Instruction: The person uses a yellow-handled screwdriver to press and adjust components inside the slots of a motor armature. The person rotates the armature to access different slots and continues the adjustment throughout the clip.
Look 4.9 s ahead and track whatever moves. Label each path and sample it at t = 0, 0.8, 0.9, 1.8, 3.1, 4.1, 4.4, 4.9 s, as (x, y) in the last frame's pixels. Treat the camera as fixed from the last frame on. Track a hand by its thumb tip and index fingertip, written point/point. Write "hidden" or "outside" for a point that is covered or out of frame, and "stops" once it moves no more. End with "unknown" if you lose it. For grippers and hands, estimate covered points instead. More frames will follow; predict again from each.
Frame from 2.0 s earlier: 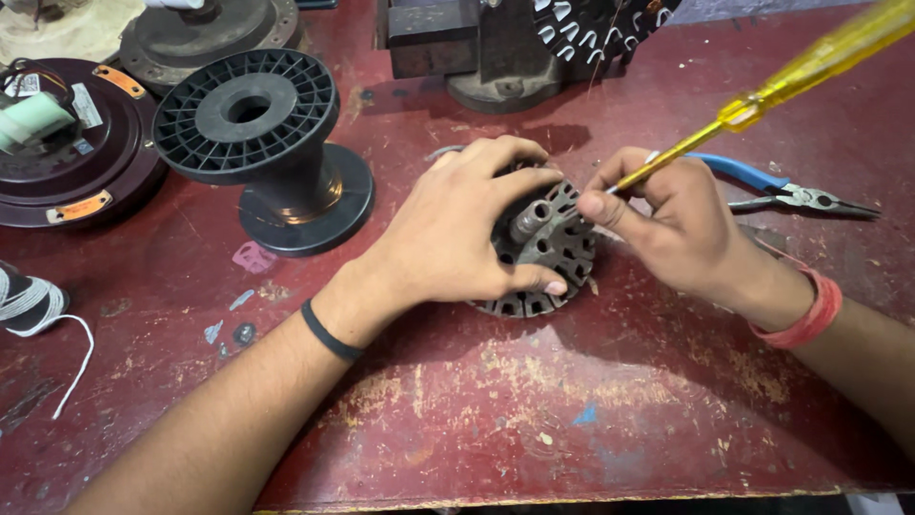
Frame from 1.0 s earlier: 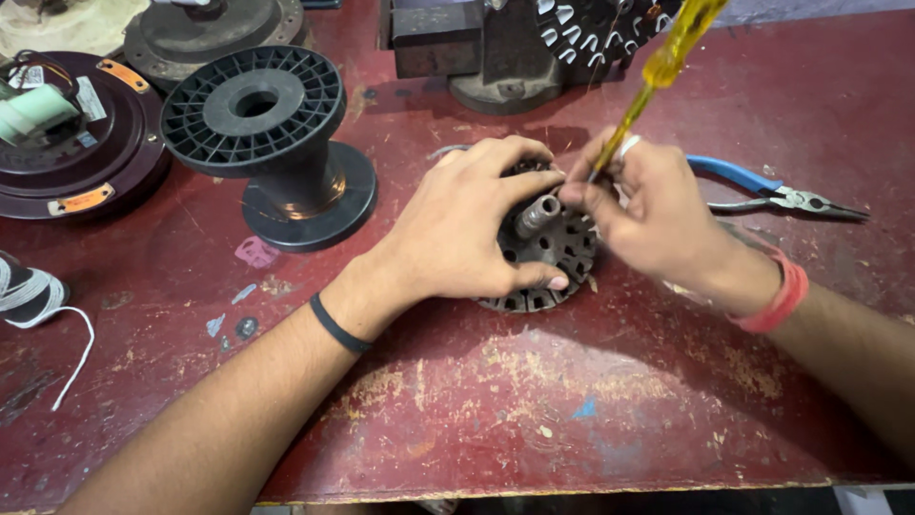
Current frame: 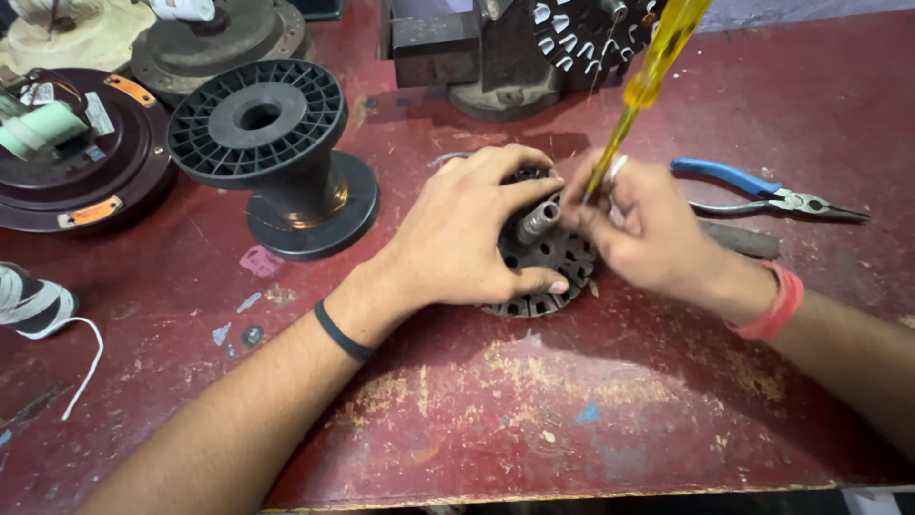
yellow-handled screwdriver: (638, 100) (645, 112) (659, 90) (664, 137) (725, 76) (695, 106) (671, 118) (653, 121)
left hand: (556, 292)/(552, 186) (557, 293)/(553, 188) (558, 292)/(555, 186) (557, 289)/(554, 189) (566, 255)/(555, 177) (548, 299)/(544, 211) stops
right hand: (576, 211)/(568, 202) (580, 222)/(572, 213) (573, 208)/(576, 197) (565, 236)/(575, 226) (650, 163)/(621, 160) (642, 156)/(631, 150) (617, 171)/(612, 165) (605, 170)/(609, 168)

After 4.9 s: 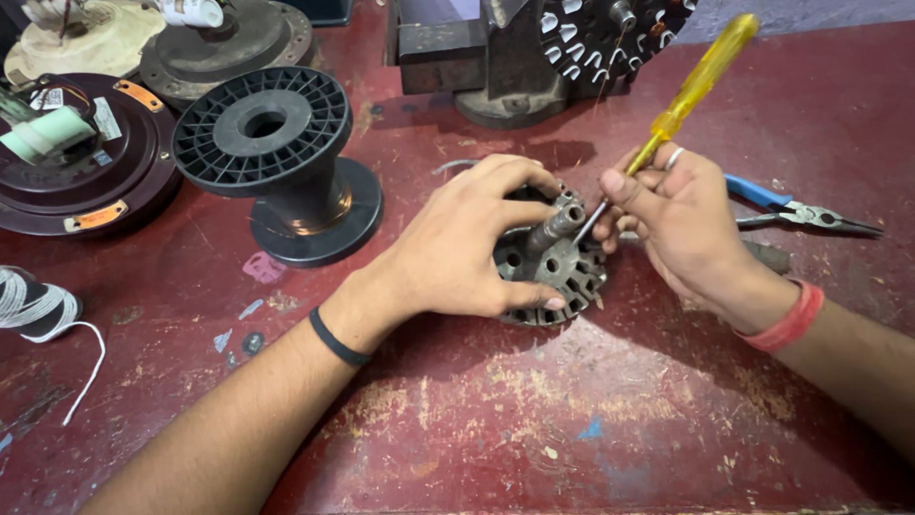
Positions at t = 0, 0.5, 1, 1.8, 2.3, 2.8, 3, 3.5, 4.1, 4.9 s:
yellow-handled screwdriver: (662, 132) (660, 125) (652, 132) (651, 128) (646, 136) (643, 128) (638, 132) (649, 126) (638, 128) (654, 127)
left hand: (552, 311)/(554, 225) (554, 310)/(553, 223) (555, 309)/(557, 222) (542, 270)/(559, 210) (215, 236)/(199, 171) (64, 284)/(77, 260) (79, 286)/(95, 265) unknown
right hand: (612, 180)/(616, 179) (608, 174)/(614, 175) (602, 176)/(611, 177) (601, 183)/(606, 183) (593, 183)/(601, 178) (594, 182)/(602, 179) (590, 184)/(600, 177) (595, 180)/(607, 174) (594, 180)/(596, 177) (606, 175)/(610, 172)

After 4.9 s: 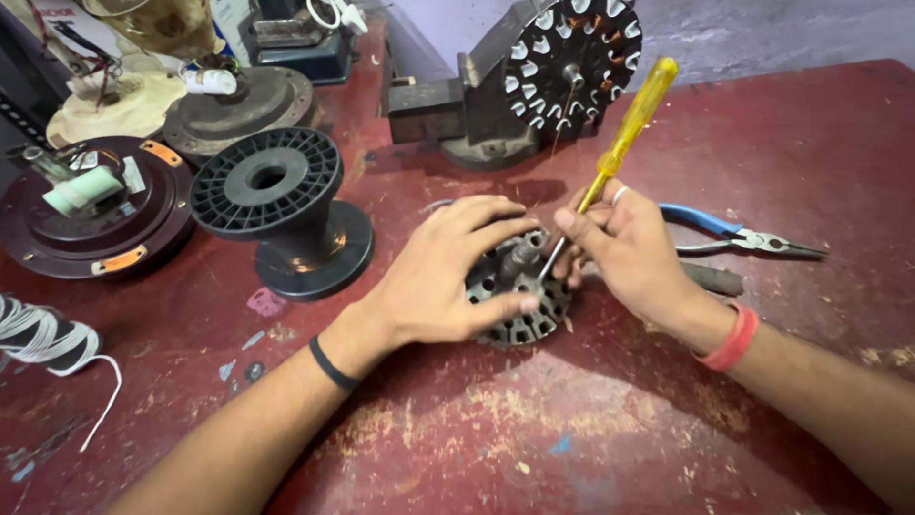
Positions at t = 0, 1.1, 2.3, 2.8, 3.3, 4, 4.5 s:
yellow-handled screwdriver: (606, 169) (603, 162) (602, 160) (634, 174) (569, 217) stops
dark folded sandpaper strip: (709, 279) (709, 279) (709, 279) (709, 279) (689, 277) (548, 278) (548, 300)
left hand: (528, 310)/(525, 221) (530, 339)/(531, 234) (530, 333)/(529, 232) (518, 303)/(525, 243) (519, 302)/(520, 250) (525, 321)/(523, 239) (527, 319)/(524, 239)
right hand: (566, 210)/(571, 207) (565, 198)/(566, 194) (564, 196)/(567, 193) (638, 226)/(662, 234) (660, 251)/(664, 254) (561, 277)/(553, 249) (571, 315)/(544, 287)

